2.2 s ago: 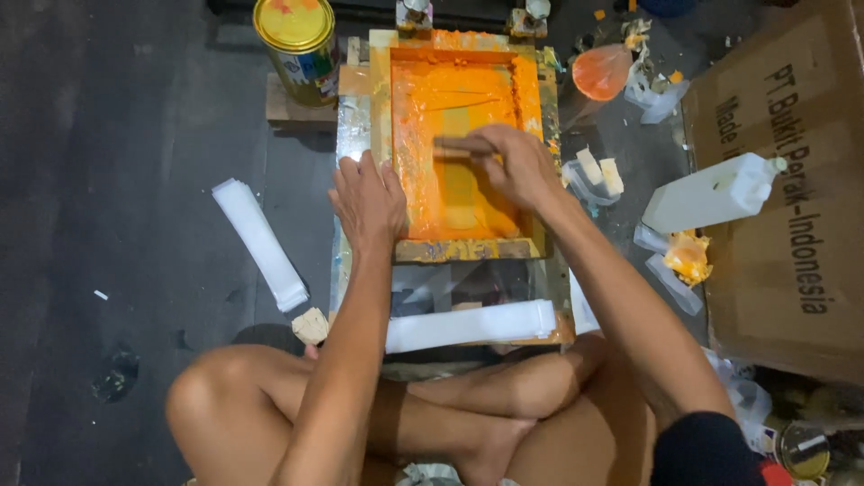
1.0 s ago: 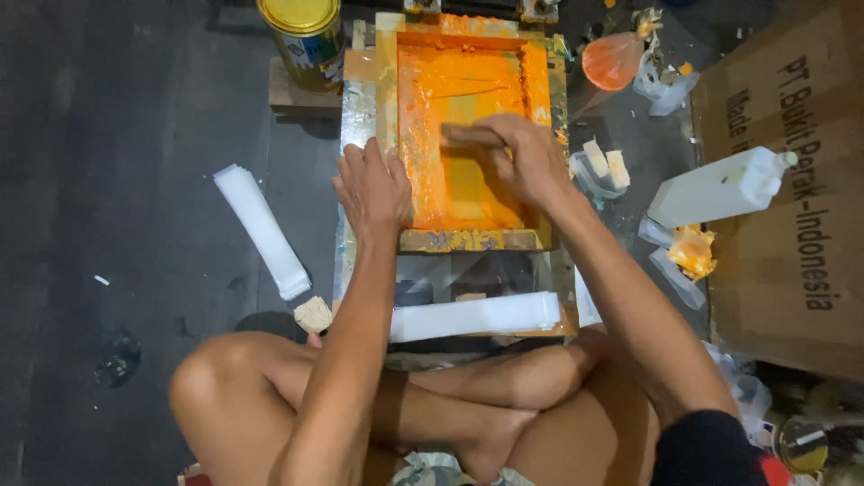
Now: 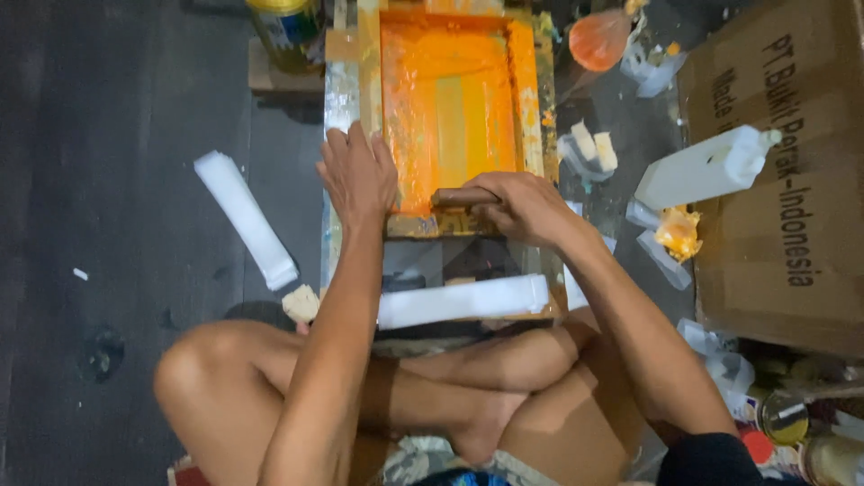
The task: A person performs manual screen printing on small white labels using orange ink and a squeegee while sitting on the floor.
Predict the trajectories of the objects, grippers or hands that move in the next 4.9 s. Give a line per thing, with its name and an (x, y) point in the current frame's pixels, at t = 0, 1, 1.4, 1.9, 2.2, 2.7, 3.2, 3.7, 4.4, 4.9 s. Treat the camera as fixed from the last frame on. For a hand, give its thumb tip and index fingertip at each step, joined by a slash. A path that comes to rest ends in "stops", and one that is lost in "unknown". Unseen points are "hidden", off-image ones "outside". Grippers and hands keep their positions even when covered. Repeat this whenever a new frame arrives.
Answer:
wooden squeegee: (464, 200) (459, 216) (457, 111) (453, 173) (461, 216) (459, 102) (458, 199) (460, 203) (456, 183) (461, 171)
right hand: (492, 210)/(466, 197) (475, 220)/(459, 214) (477, 122)/(453, 107) (467, 175)/(446, 173) (481, 221)/(460, 212) (473, 111)/(453, 97) (479, 199)/(460, 191) (484, 209)/(460, 196) (465, 187)/(450, 180) (472, 181)/(453, 169)

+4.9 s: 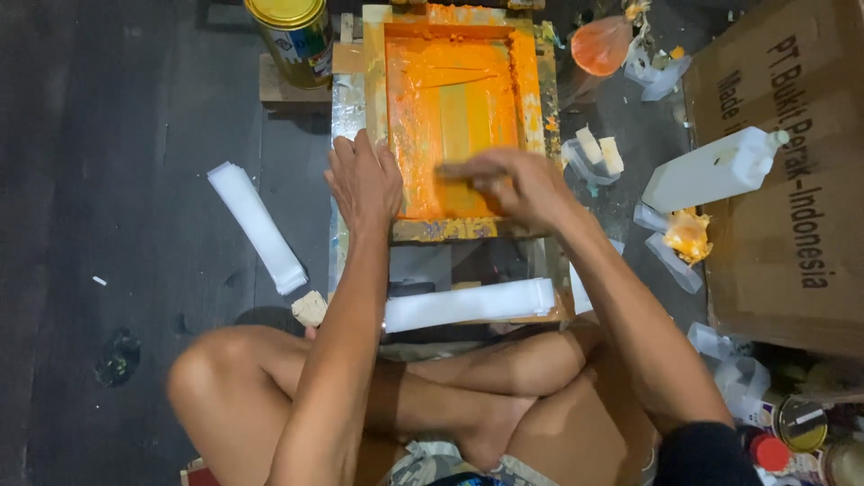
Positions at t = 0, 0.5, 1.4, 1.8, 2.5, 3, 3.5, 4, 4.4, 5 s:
wooden squeegee: (468, 170) (463, 162) (555, 169) (547, 162) stops
wooden printing screen with orange ink: (455, 124) (457, 126) (454, 115) (456, 127) (472, 102) (486, 86) (483, 81) (460, 117) stops
white label strip: hidden hidden hidden hidden (497, 209) (465, 195) (438, 232) (507, 331) (471, 254) (207, 167)
left hand: (383, 141)/(367, 136) (385, 142)/(369, 136) (389, 146)/(376, 139) (417, 228)/(391, 205) (402, 180)/(393, 156) (404, 143)/(368, 118) (399, 146)/(358, 123) (397, 237)/(370, 214) (351, 242)/(347, 246) (222, 179)/(235, 184)
right hand: (479, 180)/(461, 169) (480, 165)/(466, 156) (541, 192)/(577, 170) (586, 236)/(579, 233) (534, 260)/(530, 252) (466, 267)/(476, 247) (478, 267)/(469, 249) (576, 332)/(564, 306) (529, 284)/(535, 255) (269, 213)/(278, 192)

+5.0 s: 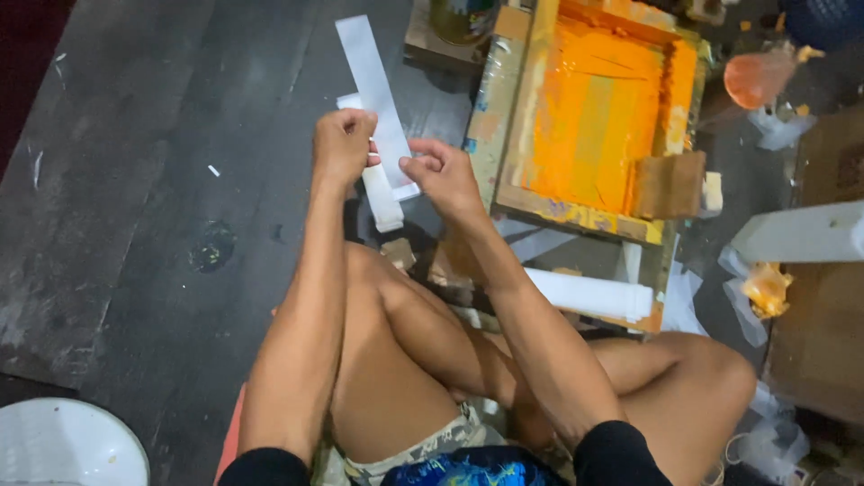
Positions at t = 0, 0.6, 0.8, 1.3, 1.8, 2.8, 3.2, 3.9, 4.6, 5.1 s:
wooden printing screen with orange ink: (602, 119) (602, 119) (602, 119) (602, 119) (602, 119) (602, 119) (601, 133) (671, 76) stops
white label strip: (377, 103) (371, 156) (368, 156) (376, 161) hidden hidden hidden hidden hidden hidden
white label strip: hidden hidden hidden hidden hidden (621, 312) (607, 302) (607, 203) (602, 193) (612, 195)
left hand: (370, 118)/(377, 126) (355, 151)/(351, 151) (359, 154)/(354, 152) (361, 149)/(353, 152) (538, 303)/(540, 280) (582, 271)/(584, 273) (506, 221)/(497, 193) (599, 127)/(577, 88) (609, 135)/(578, 91) (599, 139)/(569, 96)
right hand: (402, 162)/(410, 145) (402, 181)/(420, 190) (400, 180)/(401, 188) (404, 158)/(401, 164) (607, 304)/(616, 285) (651, 321)/(664, 306) (657, 336)/(649, 318) (569, 278)/(576, 256) (564, 260)/(576, 235) (578, 261)/(588, 240)

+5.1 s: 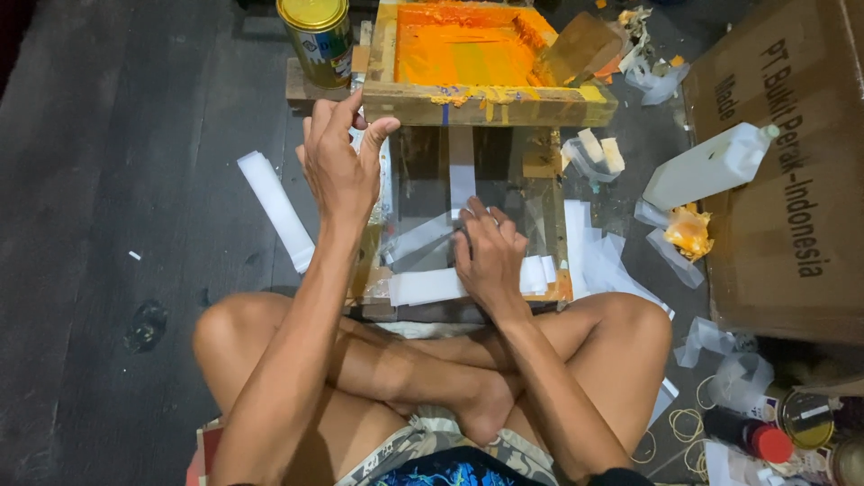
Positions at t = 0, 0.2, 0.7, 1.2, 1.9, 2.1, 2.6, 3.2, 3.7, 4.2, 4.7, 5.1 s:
wooden squeegee: (579, 50) (579, 50) (579, 50) (477, 68) (430, 154) (428, 150) (432, 58) (418, 147) (419, 61) (418, 149) (432, 52) (414, 138)
wooden printing screen with orange ink: (475, 55) (469, 76) (456, 108) (457, 119) stops
white label strip: (462, 167) (462, 185) hidden hidden hidden hidden hidden hidden hidden hidden hidden hidden
left hand: (400, 121)/(365, 93) (398, 157)/(369, 135) (400, 215)/(379, 196) (394, 134)/(380, 131) stops
right hand: (458, 236)/(462, 214) (469, 249)/(466, 229) (515, 227)/(503, 212) (483, 111)/(483, 100) (480, 199)/(470, 190) (473, 196)/(470, 196) (466, 95)/(463, 100) (477, 195)/(468, 195) (461, 102)/(451, 102) (472, 193)/(458, 193) (465, 88)/(452, 88) (472, 188)/(457, 184)

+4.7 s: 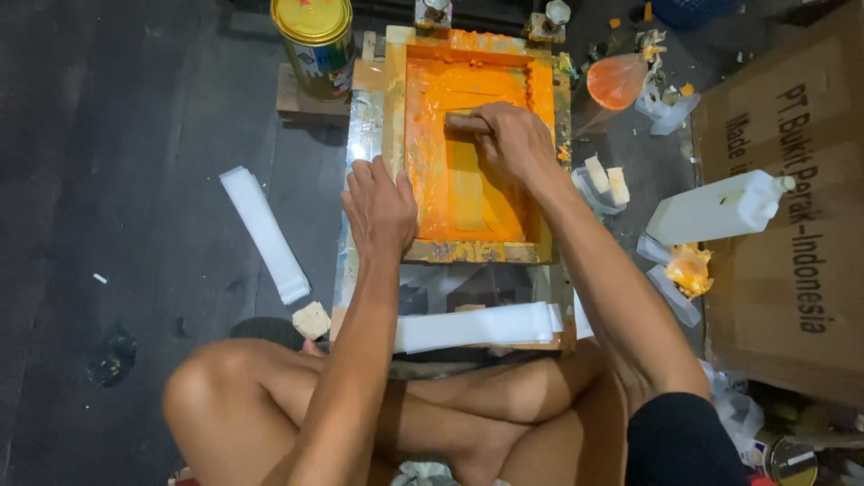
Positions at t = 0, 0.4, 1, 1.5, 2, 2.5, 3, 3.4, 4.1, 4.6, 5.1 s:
wooden squeegee: (477, 123) (474, 244) (481, 134) (473, 253) (479, 200) (474, 191) (476, 259) (481, 136) (477, 262) (478, 139) (476, 260)
right hand: (487, 129)/(472, 128) (492, 249)/(475, 243) (491, 141)/(473, 134) (491, 253)/(472, 250) (481, 203)/(463, 203) (478, 195)/(469, 194) (489, 263)/(471, 251) (477, 144)/(468, 135) (489, 265)/(471, 258) (477, 147)/(467, 136) (492, 263)/(475, 256)

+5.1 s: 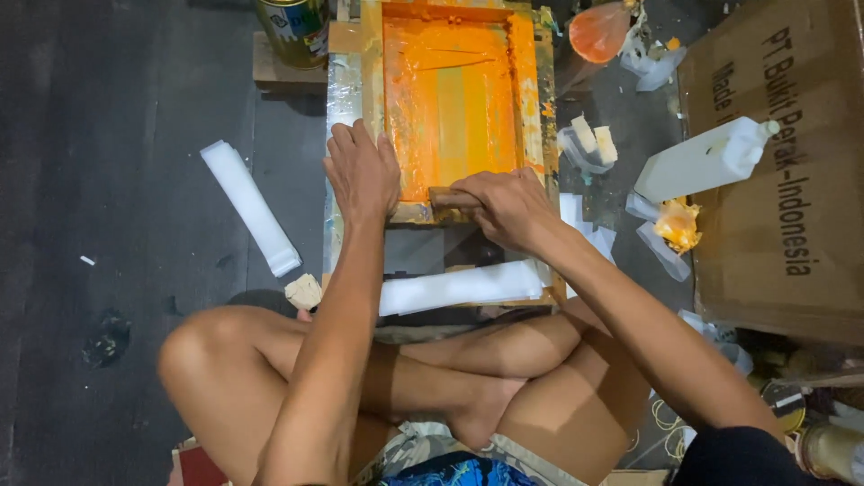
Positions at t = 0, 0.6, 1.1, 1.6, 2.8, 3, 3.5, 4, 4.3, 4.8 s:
wooden squeegee: (460, 200) (456, 77) (458, 202) (458, 96) (455, 85) (451, 96) (460, 207) (455, 83) (455, 138) (461, 209)
right hand: (477, 205)/(461, 199) (459, 84)/(443, 76) (472, 204)/(457, 206) (470, 101)/(448, 92) (465, 92)/(449, 79) (457, 102)/(442, 93) (473, 211)/(457, 207) (459, 88)/(441, 79) (457, 144)/(452, 141) (467, 213)/(453, 208)

